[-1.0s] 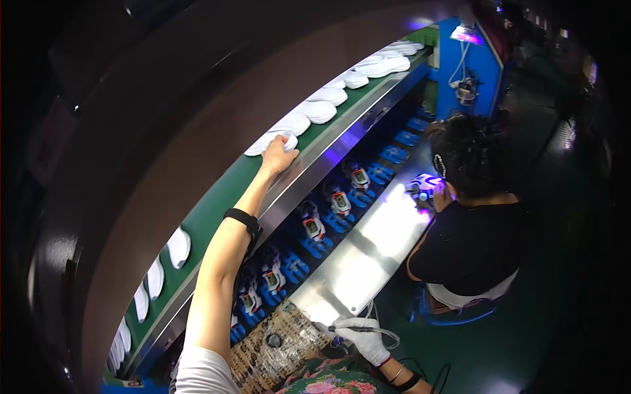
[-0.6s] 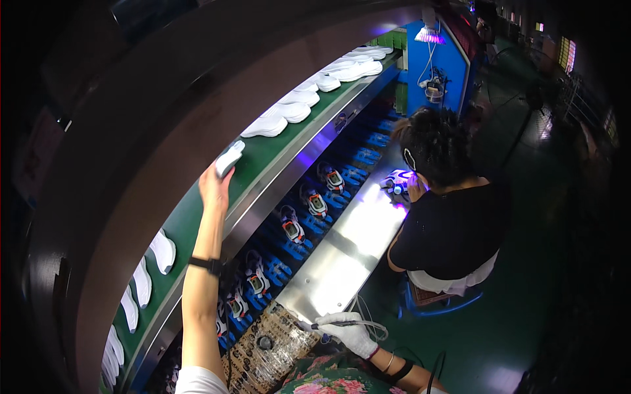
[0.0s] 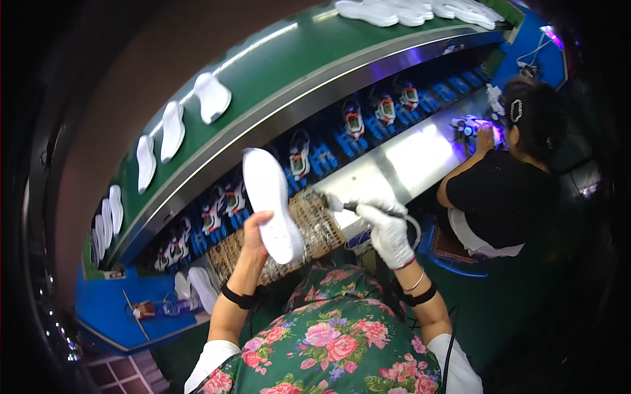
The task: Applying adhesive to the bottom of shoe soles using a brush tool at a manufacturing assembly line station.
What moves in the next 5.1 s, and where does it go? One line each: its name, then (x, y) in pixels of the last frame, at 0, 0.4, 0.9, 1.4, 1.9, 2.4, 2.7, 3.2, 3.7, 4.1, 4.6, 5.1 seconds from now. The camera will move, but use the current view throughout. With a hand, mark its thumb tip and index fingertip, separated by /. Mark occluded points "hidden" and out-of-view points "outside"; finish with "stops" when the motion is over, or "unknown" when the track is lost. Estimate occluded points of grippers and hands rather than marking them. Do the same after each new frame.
white shoe sole: (271, 207) (299, 237) (301, 233) (289, 229) (290, 224) (287, 221) (282, 214) (278, 209) (288, 201) (305, 209) (308, 214) (313, 231)
glue brush with hose: (355, 207) (310, 218) (299, 229) (288, 240) (303, 223) (301, 249) (303, 244) (317, 241) (311, 250) (307, 261) (324, 241) (331, 236)
left hand: (268, 217)/(286, 198) (260, 225)/(310, 219) (264, 228)/(306, 206) (260, 228)/(293, 204) (259, 218)/(294, 203) (251, 215)/(300, 200) (245, 214)/(299, 202) (239, 208)/(289, 193) (248, 190)/(302, 187) (271, 184)/(324, 199) (280, 188)/(324, 200) (294, 219)/(316, 215)
right hand: (361, 211)/(359, 204) (318, 233)/(314, 219) (311, 249)/(296, 228) (304, 245)/(297, 236) (314, 248)/(306, 239) (315, 263)/(310, 254) (318, 265)/(311, 260) (328, 260)/(324, 254) (323, 270)/(316, 263) (319, 277)/(309, 271) (336, 248)/(334, 243) (337, 246)/(332, 237)

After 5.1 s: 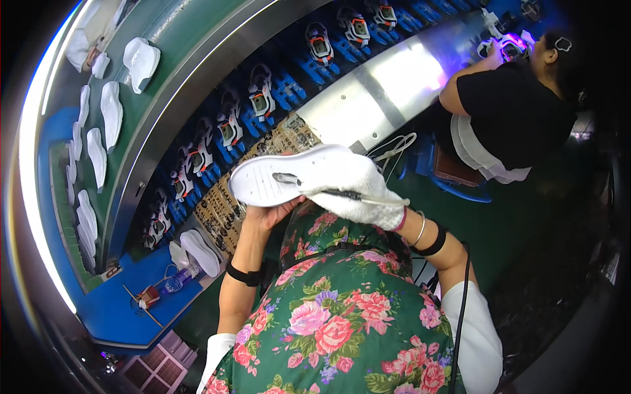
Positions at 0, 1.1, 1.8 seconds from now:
white shoe sole: (291, 175) (290, 150) (277, 127)
glue brush with hose: (310, 185) (293, 154) (298, 161)
left hand: (266, 165)/(291, 155) (271, 160)/(307, 140) (248, 140)/(296, 110)
right hand: (319, 196)/(311, 187) (316, 173)/(305, 157) (319, 172)/(312, 163)

